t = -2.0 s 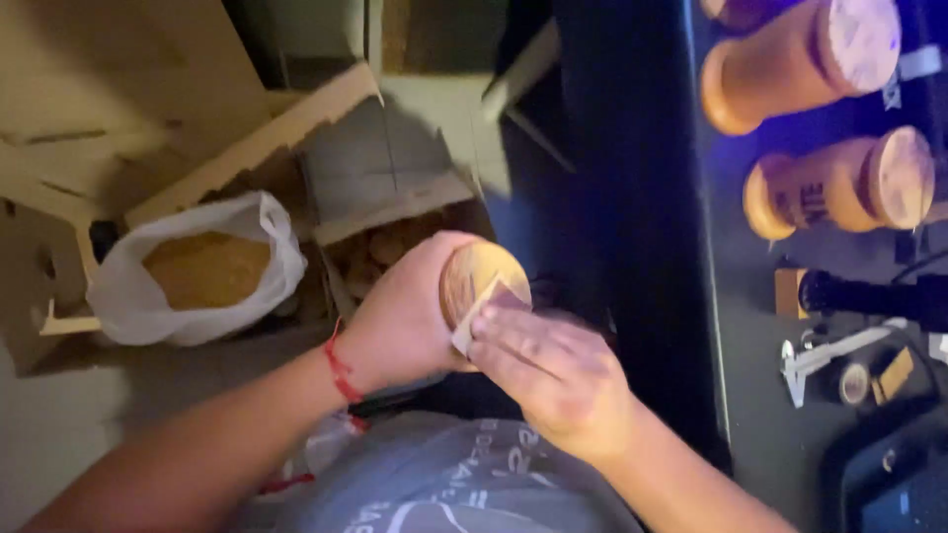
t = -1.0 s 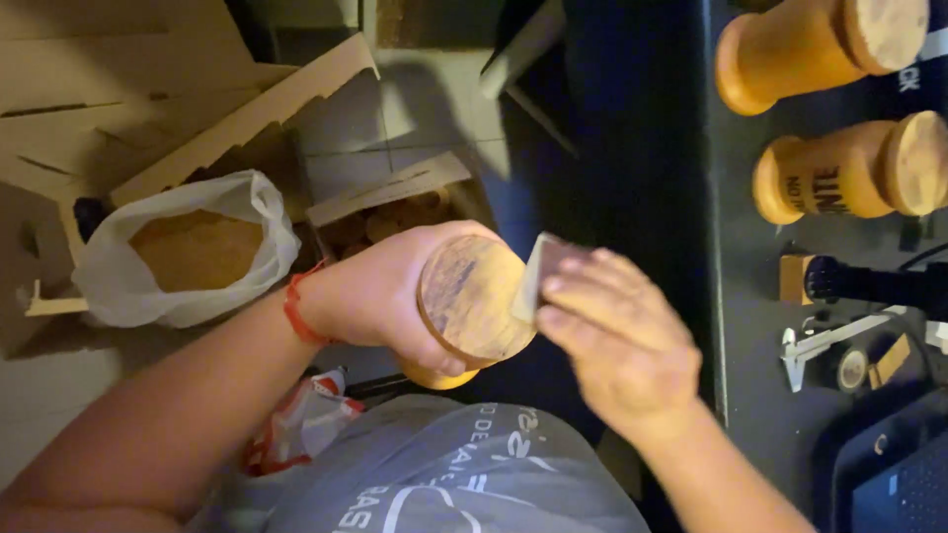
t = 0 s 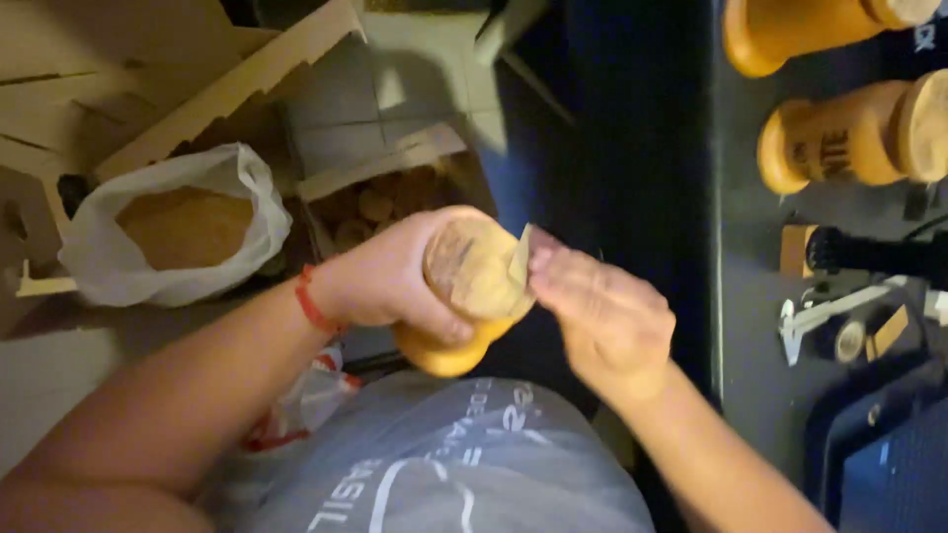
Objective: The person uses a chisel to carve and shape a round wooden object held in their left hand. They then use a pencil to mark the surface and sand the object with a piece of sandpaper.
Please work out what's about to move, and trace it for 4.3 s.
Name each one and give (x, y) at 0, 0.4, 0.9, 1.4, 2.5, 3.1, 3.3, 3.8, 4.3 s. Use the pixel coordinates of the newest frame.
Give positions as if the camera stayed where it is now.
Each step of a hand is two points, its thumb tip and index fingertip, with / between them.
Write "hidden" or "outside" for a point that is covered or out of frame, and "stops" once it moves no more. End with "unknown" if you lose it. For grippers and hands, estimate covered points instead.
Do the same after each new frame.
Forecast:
round wooden mug with dark-streaked base: (470, 281) (471, 283) (458, 280) (468, 248) (539, 284) (545, 280) (554, 293) (580, 323) (609, 391)
piece of reddish-brown sandpaper: (530, 256) (519, 268) (505, 280) (607, 242) (589, 241) (574, 271) (636, 262) (646, 334) (695, 399)
left hand: (468, 340)/(504, 251) (471, 344)/(500, 257) (456, 350)/(493, 261) (478, 321)/(473, 199) (562, 322)/(551, 225) (559, 315)/(557, 224) (563, 338)/(568, 241) (583, 373)/(605, 277) (592, 444)/(642, 344)
right hand: (551, 298)/(532, 290) (561, 307)/(526, 297) (527, 336)/(496, 310) (635, 248)/(629, 241) (591, 278)/(593, 244) (599, 316)/(579, 288) (685, 274)/(673, 246) (668, 343)/(671, 345) (729, 398)/(719, 446)

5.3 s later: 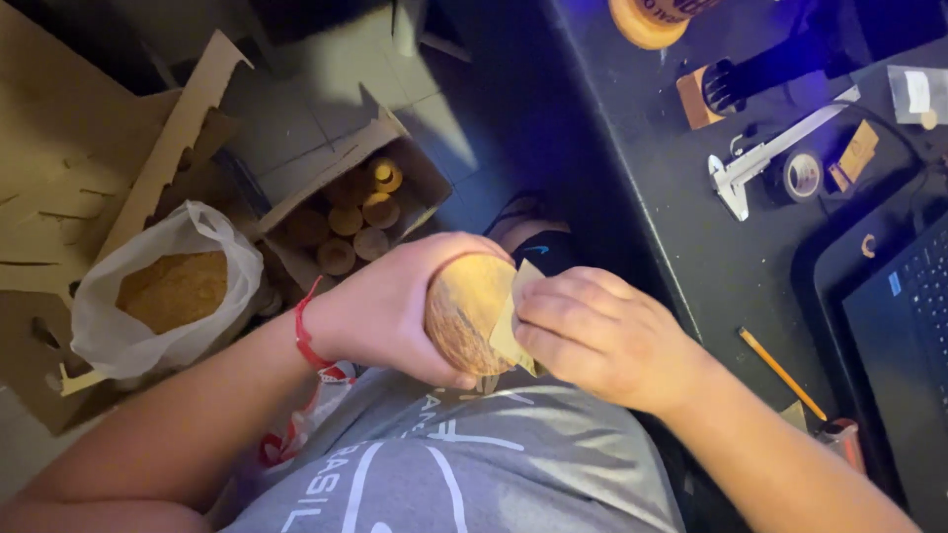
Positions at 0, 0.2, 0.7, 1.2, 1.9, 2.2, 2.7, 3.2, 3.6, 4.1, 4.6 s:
round wooden mug with dark-streaked base: (471, 312) (469, 329) (463, 343) (464, 348) (481, 365) (482, 394) (469, 355) (475, 359) (466, 357) (471, 364) (478, 360)
piece of reddish-brown sandpaper: (517, 315) (511, 320) (500, 326) (496, 325) (486, 300) (493, 310) (507, 330) (522, 335) (498, 357) (500, 365) (508, 317)
left hand: (471, 381)/(504, 263) (470, 393)/(498, 296) (461, 390)/(496, 323) (459, 402)/(496, 328) (477, 409)/(511, 335) (474, 420)/(510, 355) (470, 409)/(502, 333) (471, 412)/(493, 335) (466, 412)/(490, 339) (470, 422)/(497, 339) (473, 418)/(493, 337)
right hand: (538, 340)/(519, 333) (527, 351)/(518, 349) (531, 361)/(500, 359) (506, 375)/(485, 362) (493, 332)/(470, 324) (455, 355)/(465, 372) (520, 368)/(488, 353) (534, 385)/(512, 370) (516, 404)/(497, 381) (531, 415)/(501, 402) (534, 363)/(506, 351)

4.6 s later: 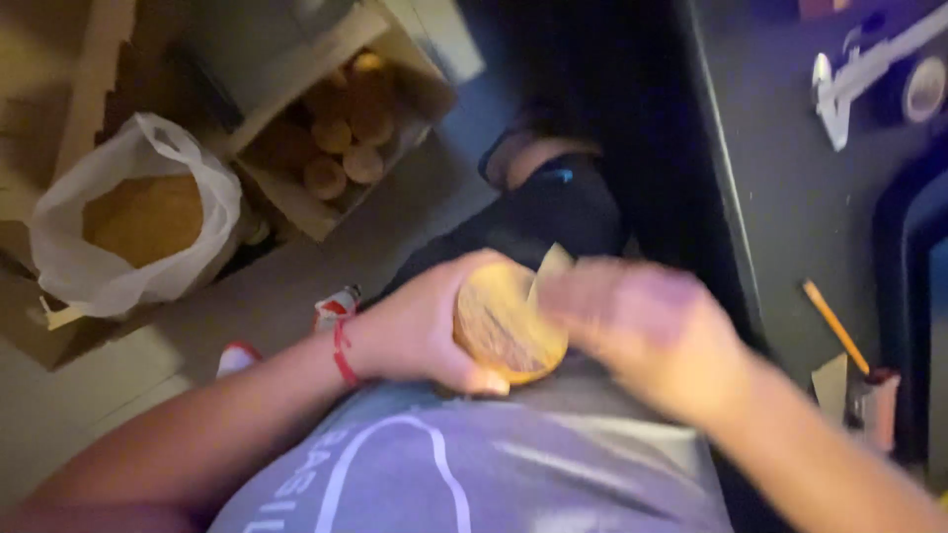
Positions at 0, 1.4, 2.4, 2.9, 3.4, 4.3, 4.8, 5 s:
round wooden mug with dark-streaked base: (508, 321) (529, 346) (525, 370) (509, 358) (502, 354) (551, 311) (414, 233) (375, 185)
piece of reddish-brown sandpaper: (551, 277) (568, 289) (532, 277) (494, 274) (639, 315) (786, 298) (882, 286) (882, 286)
left hand: (502, 387)/(525, 293) (521, 408)/(548, 301) (524, 431)/(551, 317) (512, 401)/(536, 307) (487, 425)/(535, 294) (557, 383)/(572, 215) (498, 318)/(429, 89) (459, 241)/(275, 22)
right hand: (581, 334)/(546, 317) (591, 345)/(545, 328) (549, 364)/(527, 351) (511, 331)/(484, 314) (680, 370)/(653, 347) (734, 317)/(880, 249) (370, 427)/(413, 117) (378, 506)/(334, 430)

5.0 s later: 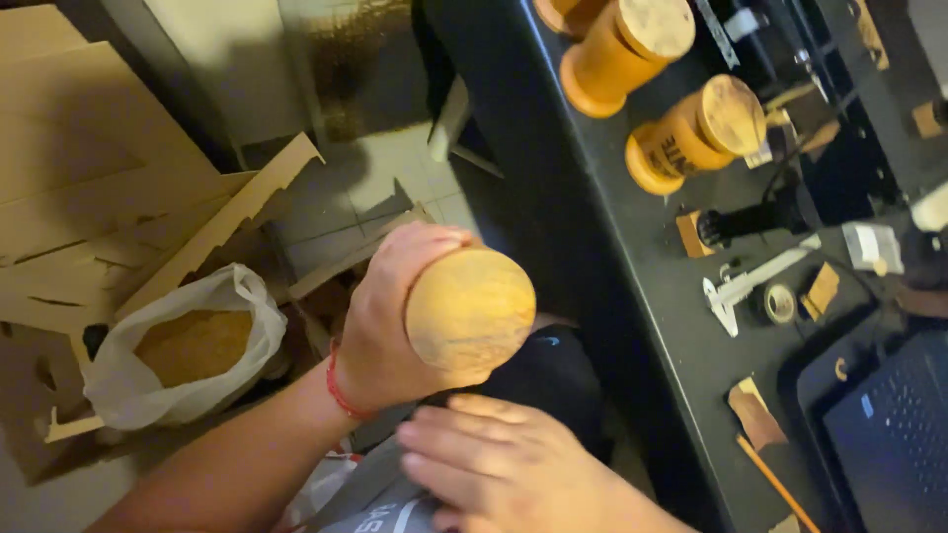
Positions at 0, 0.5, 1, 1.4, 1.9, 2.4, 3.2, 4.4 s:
round wooden mug with dark-streaked base: (470, 311) (496, 336) (514, 348) (524, 363) (554, 381) (554, 389) (551, 395) (554, 406)
left hand: (501, 344)/(451, 249) (532, 377)/(493, 269) (537, 410)/(511, 282) (532, 433)/(527, 305) (558, 386)/(550, 328) (555, 398)/(553, 337) (557, 405)/(551, 343) (568, 411)/(571, 359)
right hand: (427, 529)/(408, 464) (530, 411)/(558, 285) (537, 429)/(547, 337) (513, 474)/(502, 369) (553, 385)/(568, 306) (565, 390)/(565, 317) (566, 406)/(562, 331) (573, 401)/(567, 355)

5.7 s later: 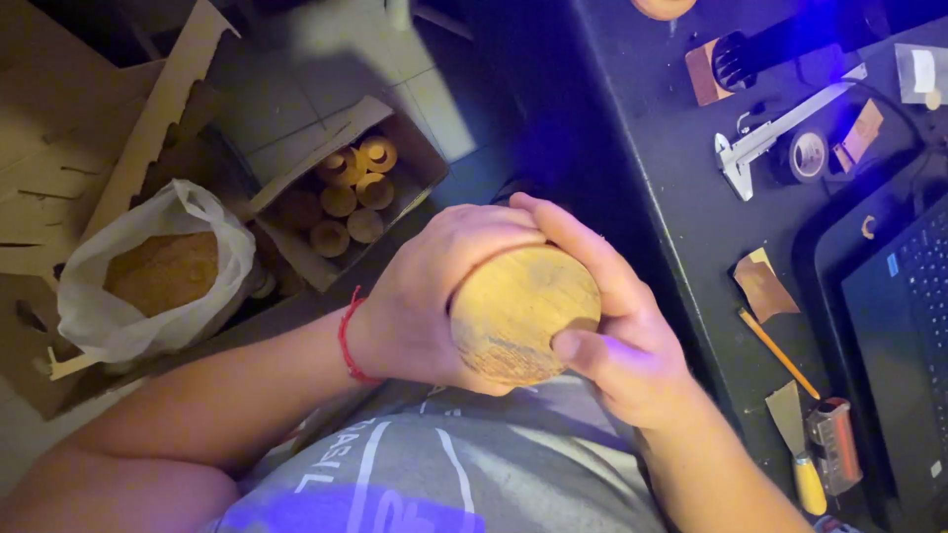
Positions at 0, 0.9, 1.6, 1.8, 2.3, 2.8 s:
round wooden mug with dark-streaked base: (524, 312) (533, 322) (542, 329) (547, 324) stops
left hand: (533, 373)/(535, 235) (552, 355)/(547, 248) (544, 397)/(560, 249) (557, 388)/(562, 246) (575, 350)/(576, 253) (568, 378)/(580, 252)
right hand: (555, 341)/(536, 213) (563, 359)/(560, 232) (574, 407)/(596, 232) (570, 387)/(598, 227) (583, 355)/(590, 231) (598, 357)/(577, 236)

